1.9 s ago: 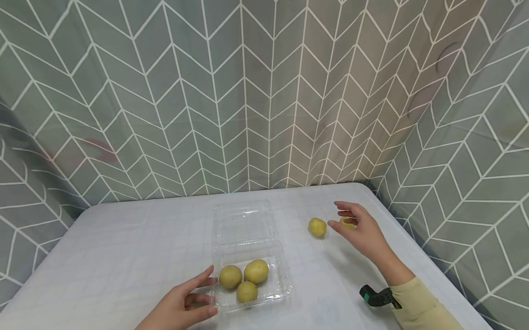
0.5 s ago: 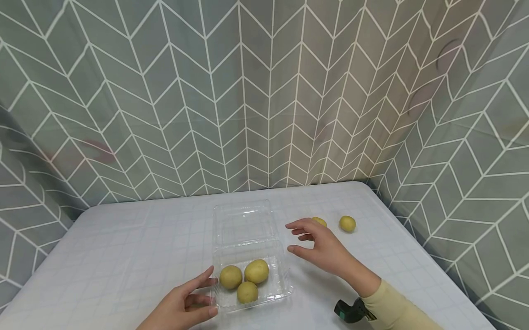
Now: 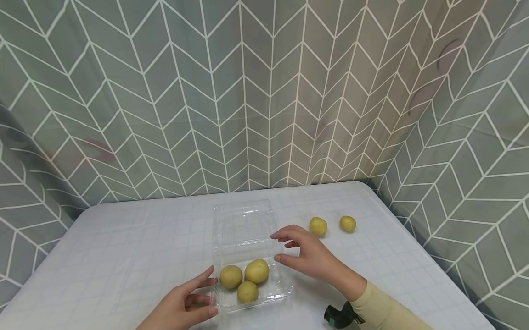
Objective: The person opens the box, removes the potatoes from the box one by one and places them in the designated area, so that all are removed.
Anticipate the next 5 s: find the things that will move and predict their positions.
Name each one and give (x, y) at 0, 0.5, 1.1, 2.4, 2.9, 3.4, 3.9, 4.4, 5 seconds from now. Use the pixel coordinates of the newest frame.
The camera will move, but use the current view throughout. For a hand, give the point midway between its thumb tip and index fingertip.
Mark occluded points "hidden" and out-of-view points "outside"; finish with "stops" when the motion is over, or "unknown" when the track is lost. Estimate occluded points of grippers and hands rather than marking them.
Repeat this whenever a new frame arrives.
yellow potato: (257, 271) (257, 271) (257, 271) (253, 273) (254, 270) (254, 261) (258, 256) (268, 250) (280, 247)
right hand: (271, 251) (263, 261) (260, 269) (247, 278) (249, 275) (248, 269) (252, 262) (263, 256) (275, 252)

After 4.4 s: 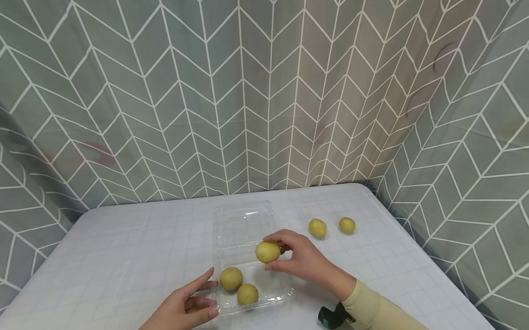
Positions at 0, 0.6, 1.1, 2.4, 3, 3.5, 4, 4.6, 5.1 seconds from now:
yellow potato: (268, 251) (279, 248) (288, 248) (307, 252) (313, 256) (315, 260) (313, 263) stops
right hand: (262, 257) (274, 253) (283, 253) (303, 257) (308, 261) (310, 265) stops

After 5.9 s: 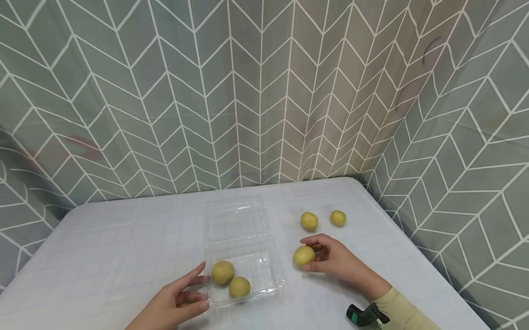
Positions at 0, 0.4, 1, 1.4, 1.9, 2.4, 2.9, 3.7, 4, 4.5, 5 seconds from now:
yellow potato: (223, 272) (223, 272) (223, 272) (223, 272) (223, 272) (223, 272) (223, 272) (224, 273) (224, 267) (233, 251) (252, 241)
right hand: (303, 257) (308, 246) (284, 240) (264, 246) (239, 256) (223, 266) (215, 277) (212, 279) (212, 272) (224, 256) (243, 245)

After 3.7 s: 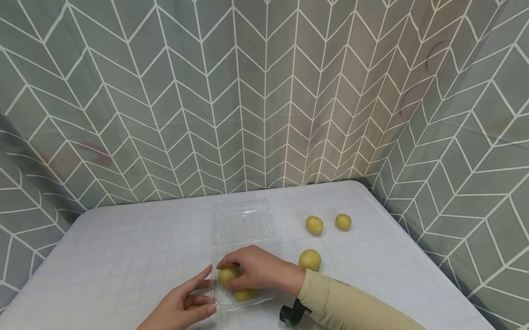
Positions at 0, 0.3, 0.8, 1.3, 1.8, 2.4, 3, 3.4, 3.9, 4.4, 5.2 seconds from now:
yellow potato: (230, 276) (230, 270) (239, 254) (258, 244) (276, 240) (299, 236) (322, 236) (331, 239) (334, 242) (335, 243) (335, 247)
right hand: (219, 281) (219, 275) (231, 259) (249, 248) (269, 242) (293, 238) (317, 236) (327, 238) (331, 240) (332, 241) (333, 247)

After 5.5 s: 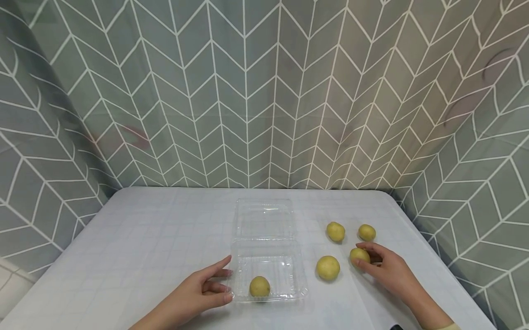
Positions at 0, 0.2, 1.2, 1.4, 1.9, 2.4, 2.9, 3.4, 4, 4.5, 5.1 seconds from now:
right hand: (355, 256) (355, 256) (356, 254) (356, 254) (357, 252) (358, 242) (348, 233) (331, 230) (299, 234) (274, 247) (257, 268)

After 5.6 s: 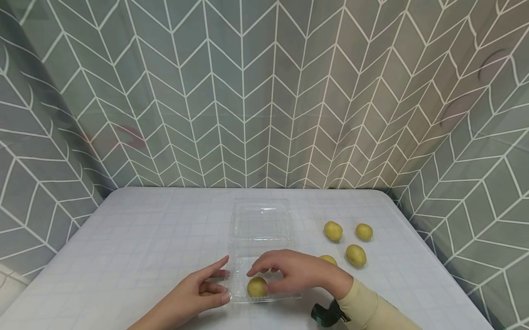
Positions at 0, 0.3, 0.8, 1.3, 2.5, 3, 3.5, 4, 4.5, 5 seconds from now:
yellow potato: (257, 288) (257, 288) (253, 286) (250, 279) (287, 244) (314, 239) (338, 239) (358, 241) (373, 244) (381, 248)
right hand: (255, 285) (257, 291) (249, 292) (244, 287) (284, 249) (310, 244) (335, 243) (356, 245) (371, 247) (379, 252)

